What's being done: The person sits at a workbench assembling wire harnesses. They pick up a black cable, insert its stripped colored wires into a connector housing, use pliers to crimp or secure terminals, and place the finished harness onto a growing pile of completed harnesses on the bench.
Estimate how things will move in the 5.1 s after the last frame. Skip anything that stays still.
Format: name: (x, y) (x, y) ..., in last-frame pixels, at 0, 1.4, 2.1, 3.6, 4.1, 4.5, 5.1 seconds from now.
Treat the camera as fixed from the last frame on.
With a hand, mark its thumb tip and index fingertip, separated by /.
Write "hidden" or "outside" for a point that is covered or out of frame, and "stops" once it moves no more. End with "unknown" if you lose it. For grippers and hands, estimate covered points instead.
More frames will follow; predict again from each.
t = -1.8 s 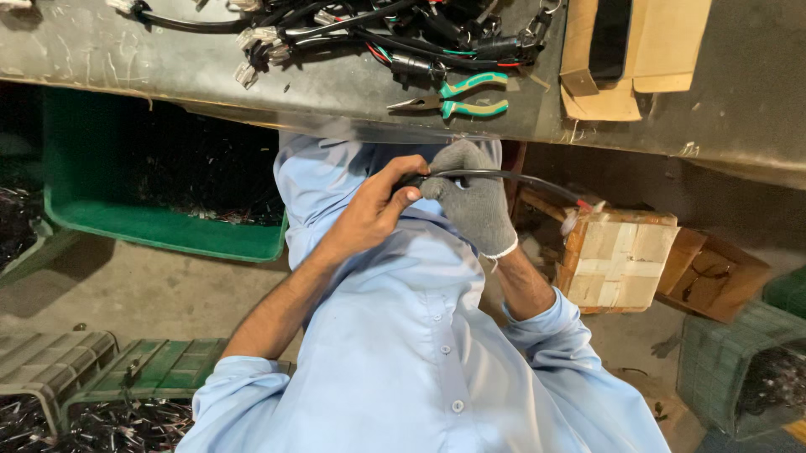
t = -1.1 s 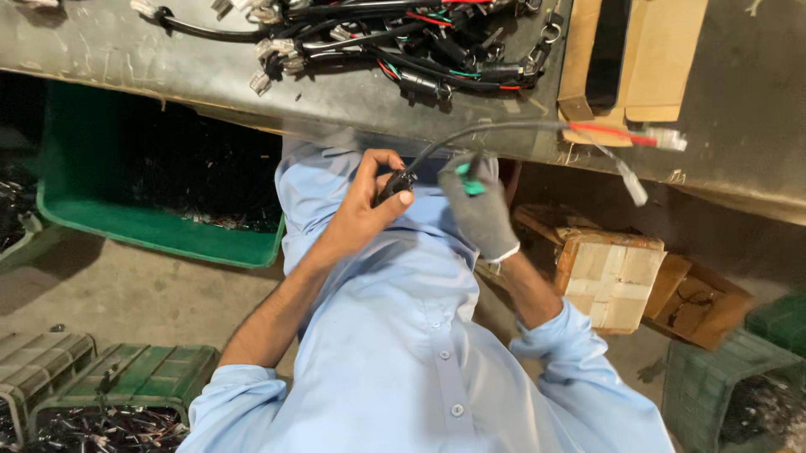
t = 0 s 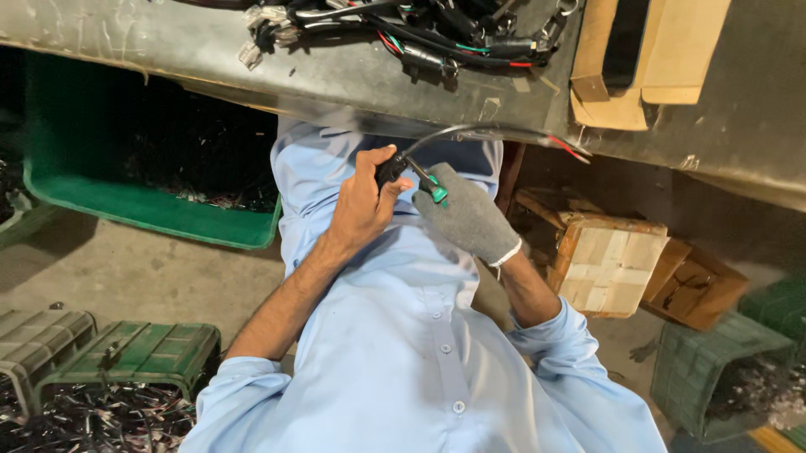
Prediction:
green-handled needle-nose pliers: (429, 184) (424, 181) (413, 168) (417, 167) (462, 93) (490, 90) (492, 103)
black wire harness with switch: (466, 127) (466, 115) (447, 126) (453, 127) (144, 152) hidden hidden
left hand: (409, 175)/(388, 143) (408, 170)/(398, 135) (407, 165)/(393, 122) (413, 160)/(394, 120) (261, 129)/(206, 117) outside (431, 144)/(412, 58)
right hand: (418, 199)/(432, 179) (407, 195)/(423, 178) (397, 168)/(407, 158) (392, 178)/(400, 169) (429, 108)/(462, 60) (458, 84)/(496, 48) (504, 63)/(476, 62)

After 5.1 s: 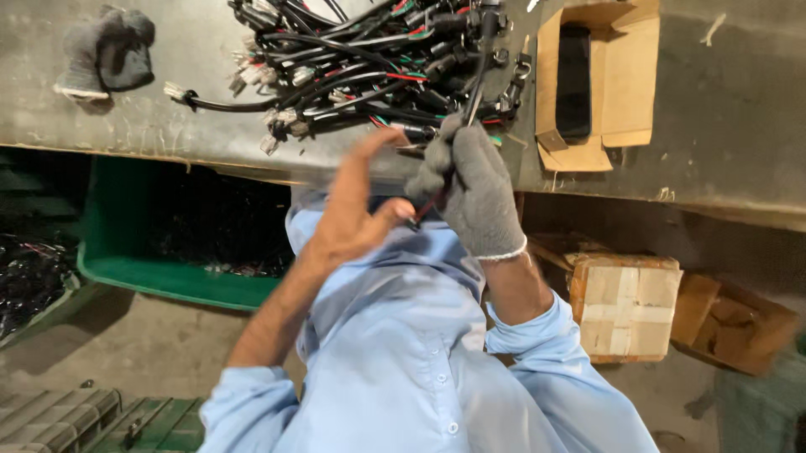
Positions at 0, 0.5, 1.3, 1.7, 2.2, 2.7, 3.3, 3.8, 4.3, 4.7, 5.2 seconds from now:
green-handled needle-nose pliers: (422, 150) (422, 150) (422, 150) (422, 150) (422, 150) (422, 150) (442, 156) (415, 223) stops
black wire harness with switch: (472, 113) (415, 191) (408, 219) (446, 175) (492, 187) (496, 181) (451, 144) (444, 167) (445, 171) (428, 157) (427, 158)
left hand: (416, 197)/(393, 132) (417, 190)/(418, 190) (389, 208)/(375, 201) (376, 219)/(379, 193) (410, 229)/(412, 221) (423, 225)/(425, 203) (408, 193)/(412, 181) (408, 217)/(396, 195) (405, 216)/(403, 207) (407, 211)/(384, 189) (406, 211)/(386, 184)
right hand: (471, 128)/(449, 130) (429, 224)/(407, 234) (427, 238)/(416, 211) (426, 210)/(424, 216) (418, 227)/(417, 211) (421, 220)/(428, 209) (429, 190)/(450, 156) (401, 226)/(406, 209) (396, 222)/(401, 200) (401, 238)/(414, 224) (398, 235)/(414, 228)

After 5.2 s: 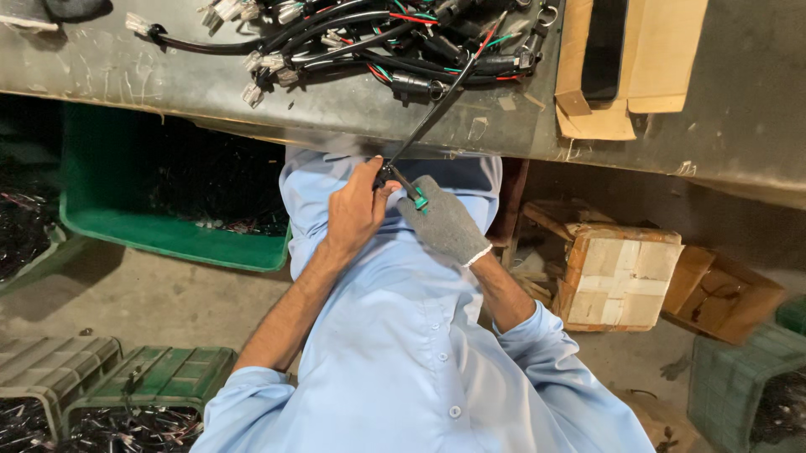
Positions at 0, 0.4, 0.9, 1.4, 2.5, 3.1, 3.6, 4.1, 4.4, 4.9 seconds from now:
green-handled needle-nose pliers: (413, 193) (407, 188) (421, 191) (450, 117) (455, 112) stops
black wire harness with switch: (431, 117) (433, 117) (450, 121) (147, 162) hidden hidden hidden hidden hidden hidden
black wire harness with switch: hidden hidden hidden hidden (408, 153) (411, 192) (463, 119) (487, 175) (497, 165) (482, 141)
left hand: (405, 175)/(384, 144) (397, 165)/(385, 137) (395, 167)/(401, 163) (249, 136)/(163, 140) (386, 161)/(389, 140) (374, 179)/(353, 176) (402, 200)/(403, 177) (407, 190)/(412, 181) (410, 185)/(416, 164) (420, 180)/(425, 164)
right hand: (396, 200)/(413, 193) (395, 196)/(405, 181) (395, 193)/(402, 172) (425, 131)/(445, 91) (431, 160)/(432, 138) (416, 208)/(411, 180) (429, 170)/(418, 163) (408, 196)/(416, 173) (402, 196)/(417, 182) (407, 177)/(416, 169)

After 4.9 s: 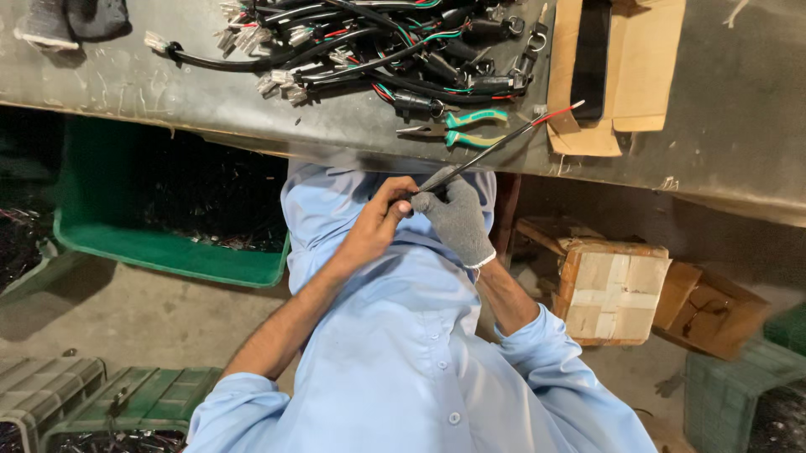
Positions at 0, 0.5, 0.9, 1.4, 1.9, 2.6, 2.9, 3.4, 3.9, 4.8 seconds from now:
green-handled needle-nose pliers: (453, 128) (456, 190) (409, 206) (415, 201) (407, 208) (397, 198) (410, 205) (402, 199) (446, 127) (452, 127)
black wire harness with switch: (479, 157) (447, 135) (442, 146) (442, 139) (432, 143) (429, 138) (442, 144) (439, 131) (247, 176) hidden
left hand: (419, 194)/(424, 179) (403, 189)/(385, 147) (399, 207)/(391, 187) (398, 199)/(388, 178) (399, 194)/(380, 165) (395, 187)/(377, 156) (392, 188)/(396, 180) (401, 190)/(380, 172) (265, 167)/(218, 146) (384, 180)/(368, 156)
right hand: (407, 191)/(415, 184) (428, 166)/(456, 155) (387, 204)/(390, 173) (393, 206)/(402, 184) (391, 220)/(402, 206) (375, 204)/(390, 196) (383, 209)/(393, 188) (380, 206)/(396, 196) (417, 134)/(447, 97) (428, 189)/(429, 176)

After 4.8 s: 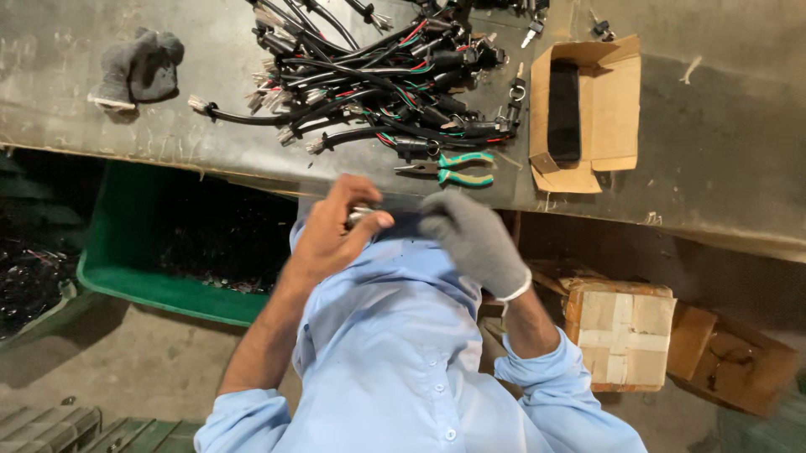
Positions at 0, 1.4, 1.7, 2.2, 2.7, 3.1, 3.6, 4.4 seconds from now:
black wire harness with switch: (405, 220) (459, 175) (486, 211) (492, 222) (468, 204) (371, 231) (466, 212) (459, 196)
left hand: (385, 216)/(371, 195) (406, 250)/(397, 224) (407, 234)/(406, 219) (402, 237)/(396, 226) (405, 232)/(406, 217) (285, 165)/(308, 177) (409, 237)/(405, 219) (411, 240)/(417, 227)
right hand: (426, 224)/(427, 212) (415, 215)/(413, 209) (422, 230)/(421, 218) (431, 223)/(427, 223) (435, 223)/(422, 244) (385, 264)/(396, 266) (411, 237)/(413, 228) (399, 243)/(412, 230)

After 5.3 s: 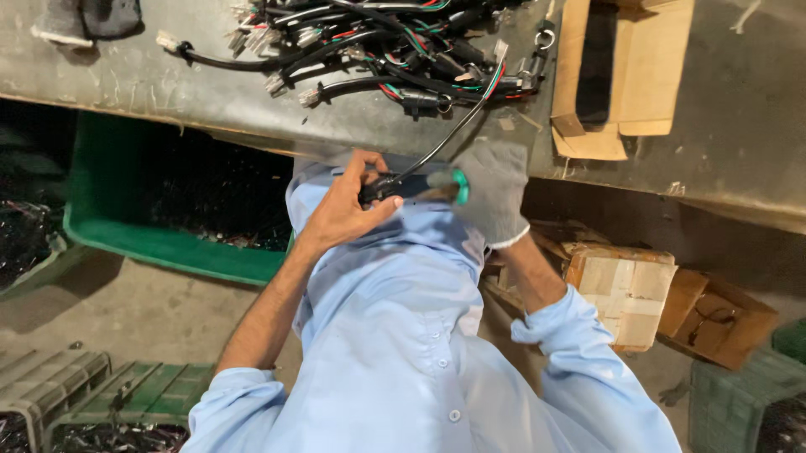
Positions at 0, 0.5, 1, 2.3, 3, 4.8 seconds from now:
green-handled needle-nose pliers: (453, 189) (416, 203) (421, 203) (414, 203) (415, 196) (450, 141)
black wire harness with switch: (441, 147) (450, 147) (444, 138) (442, 145) (383, 139) hidden
pile of black wire harnesses: (397, 45) (397, 45) (397, 45) (397, 45) (397, 45) (445, 68)
left hand: (401, 200)/(383, 164) (401, 212)/(395, 191) (404, 205)/(389, 184) (397, 192)/(397, 180) (371, 193)/(351, 171) (402, 56)/outside
right hand: (440, 178)/(449, 163) (399, 200)/(397, 167) (399, 210)/(411, 193) (390, 205)/(398, 183) (397, 203)/(408, 179) (414, 142)/(439, 107)

